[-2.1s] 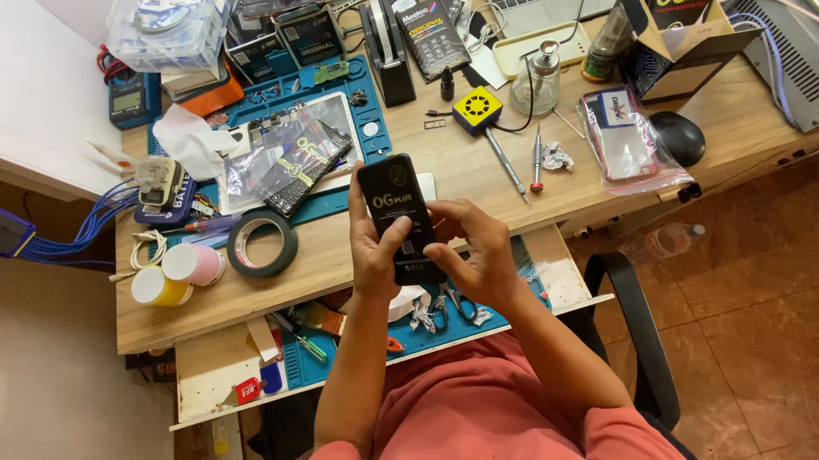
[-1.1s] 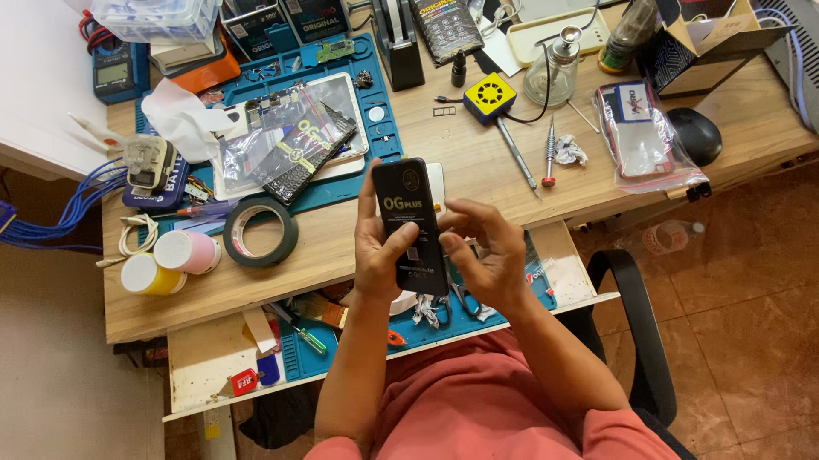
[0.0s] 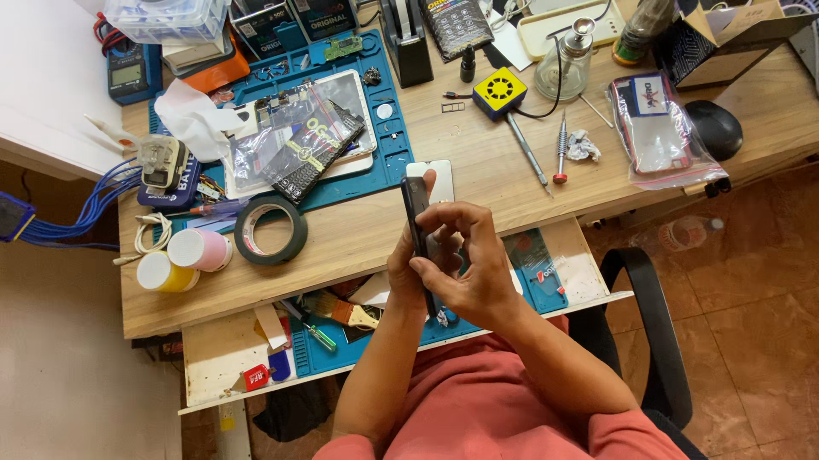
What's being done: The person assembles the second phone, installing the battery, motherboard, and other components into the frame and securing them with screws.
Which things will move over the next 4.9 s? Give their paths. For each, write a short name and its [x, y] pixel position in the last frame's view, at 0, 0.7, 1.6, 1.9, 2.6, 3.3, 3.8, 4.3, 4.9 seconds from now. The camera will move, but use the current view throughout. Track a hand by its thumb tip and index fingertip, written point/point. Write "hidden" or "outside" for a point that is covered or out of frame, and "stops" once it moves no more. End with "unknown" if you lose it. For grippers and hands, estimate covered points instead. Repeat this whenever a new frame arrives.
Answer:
left hand: [406, 226]/[427, 177] [408, 227]/[413, 171] [427, 237]/[416, 179] [427, 234]/[409, 172] [433, 233]/[408, 174] [432, 230]/[406, 176] [433, 231]/[392, 174] [432, 229]/[376, 174] [434, 232]/[372, 177]
right hand: [417, 255]/[438, 206] [422, 260]/[463, 193] [451, 228]/[463, 193] [450, 231]/[461, 181] [456, 232]/[465, 209] [449, 222]/[446, 226] [449, 217]/[445, 223] [448, 233]/[456, 181] [462, 225]/[466, 163]

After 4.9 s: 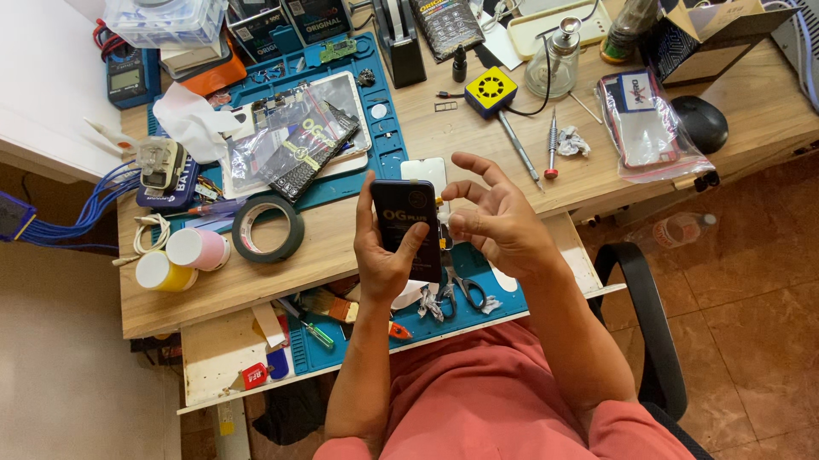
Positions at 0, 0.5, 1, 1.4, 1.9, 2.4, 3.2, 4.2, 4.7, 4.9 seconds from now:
black phone with OG Plus screen film: [407, 231] [373, 227] [362, 227] [364, 231] [384, 236] [395, 238] [400, 240] [402, 245] [403, 221] [419, 193]
left hand: [426, 225]/[365, 173] [366, 213]/[344, 184] [355, 210]/[333, 180] [359, 214]/[339, 183] [373, 216]/[364, 188] [397, 221]/[367, 187] [407, 228]/[374, 188] [409, 231]/[373, 187] [392, 203]/[392, 182] [409, 177]/[417, 174]
right hand: [453, 218]/[457, 158] [462, 232]/[459, 175] [411, 178]/[395, 143] [425, 190]/[420, 148] [410, 213]/[398, 205] [403, 258]/[406, 227] [409, 270]/[422, 234] [404, 277]/[422, 234] [413, 271]/[423, 224] [418, 238]/[430, 191]

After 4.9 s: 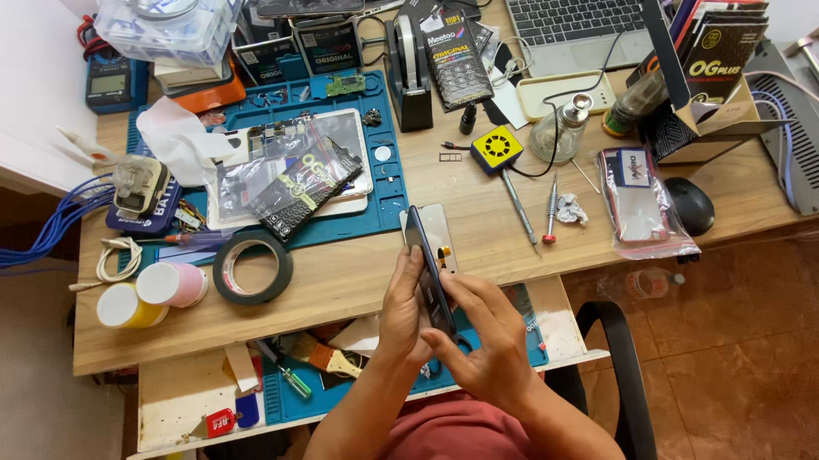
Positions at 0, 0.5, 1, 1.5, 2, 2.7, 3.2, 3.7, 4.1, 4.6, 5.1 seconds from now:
black phone with OG Plus screen film: [429, 271] [432, 225] [418, 222] [433, 225] [438, 224] [437, 229] [463, 238] [465, 262] [473, 260] [465, 272] [474, 284]
left hand: [416, 248]/[424, 242] [437, 225]/[397, 196] [430, 226]/[376, 192] [438, 222]/[391, 183] [443, 222]/[397, 186] [444, 227]/[400, 188] [451, 256]/[430, 216] [459, 284]/[439, 245] [462, 283]/[448, 246] [446, 276]/[429, 243] [454, 290]/[423, 231]
right hand: [428, 330]/[444, 279] [457, 224]/[461, 218] [445, 217]/[445, 201] [460, 229]/[465, 210] [464, 224]/[467, 210] [464, 231]/[467, 218] [478, 230]/[478, 197] [475, 257]/[473, 222] [484, 258]/[489, 219] [477, 274]/[487, 229] [483, 286]/[494, 240]

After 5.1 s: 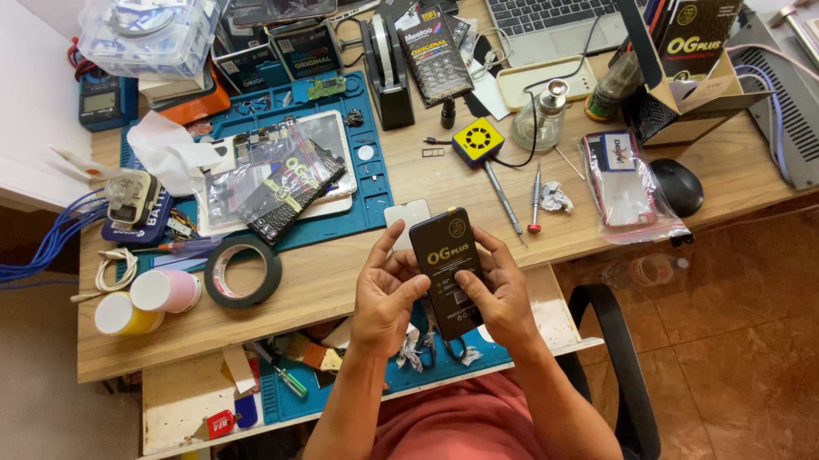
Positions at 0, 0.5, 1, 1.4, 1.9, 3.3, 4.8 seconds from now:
black phone with OG Plus screen film: [450, 273] [447, 274] [447, 276] [451, 279] [452, 284] [483, 274] [473, 281]
left hand: [430, 279]/[399, 223] [421, 278]/[394, 228] [422, 280]/[381, 235] [422, 274]/[422, 264] [414, 274]/[426, 280] [408, 255]/[403, 260] [449, 299]/[440, 268]
right hand: [461, 275]/[470, 229] [457, 276]/[468, 229] [455, 277]/[468, 233] [460, 279]/[469, 235] [462, 282]/[470, 236] [493, 269]/[499, 232] [480, 281]/[498, 239]

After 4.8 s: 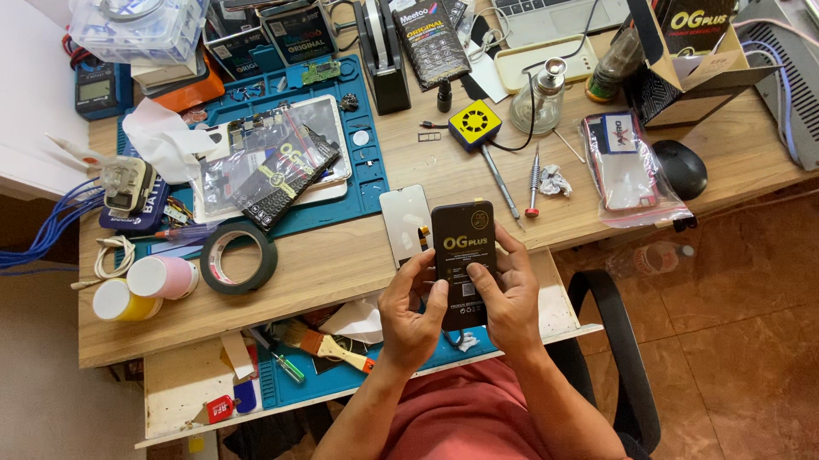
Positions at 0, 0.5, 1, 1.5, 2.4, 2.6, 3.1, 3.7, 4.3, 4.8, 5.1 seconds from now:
black phone with OG Plus screen film: [466, 264] [462, 265] [463, 264] [460, 266] [432, 299] [411, 284] [426, 295] [426, 298] [435, 308] [434, 309] [418, 268]
left hand: [441, 283]/[433, 251] [439, 287]/[425, 256] [441, 288]/[430, 265] [439, 290]/[427, 265] [418, 291]/[413, 258] [399, 270]/[395, 256] [430, 281]/[417, 263] [420, 276]/[431, 266] [437, 289]/[429, 270] [441, 287]/[430, 269] [419, 250]/[403, 244]
right hand: [473, 265]/[492, 222] [470, 266]/[490, 223] [472, 268]/[492, 223] [469, 267]/[490, 223] [437, 292]/[423, 306] [455, 286]/[438, 286] [437, 284]/[433, 293] [447, 281]/[439, 274] [450, 290]/[443, 288] [447, 292]/[443, 287] [440, 297]/[446, 274]

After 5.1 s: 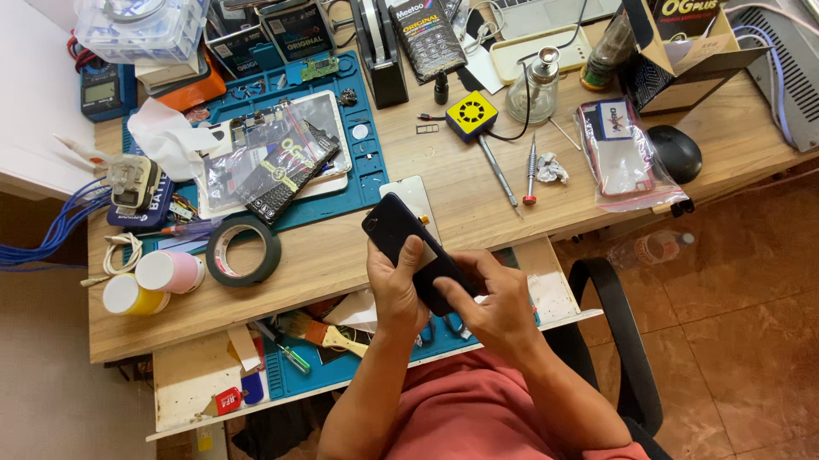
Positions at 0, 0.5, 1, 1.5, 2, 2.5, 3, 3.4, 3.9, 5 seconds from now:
black phone with OG Plus screen film: [417, 253] [430, 250] [439, 241] [439, 237] [448, 117] [440, 106] [434, 96] [438, 94] [443, 96] [427, 121]
left hand: [417, 235]/[402, 230] [427, 250]/[425, 238] [435, 238]/[446, 223] [434, 231]/[452, 209] [440, 114]/[464, 96] [427, 97]/[451, 88] [420, 90]/[441, 77] [422, 92]/[436, 69] [425, 91]/[444, 72] [416, 131]/[433, 109]
right hand: [440, 280]/[444, 258] [425, 294]/[441, 264] [418, 282]/[439, 247] [422, 274]/[437, 242] [437, 162]/[462, 114] [425, 145]/[446, 95] [417, 132]/[438, 79] [422, 125]/[443, 79] [430, 127]/[450, 80] [424, 205]/[452, 148]

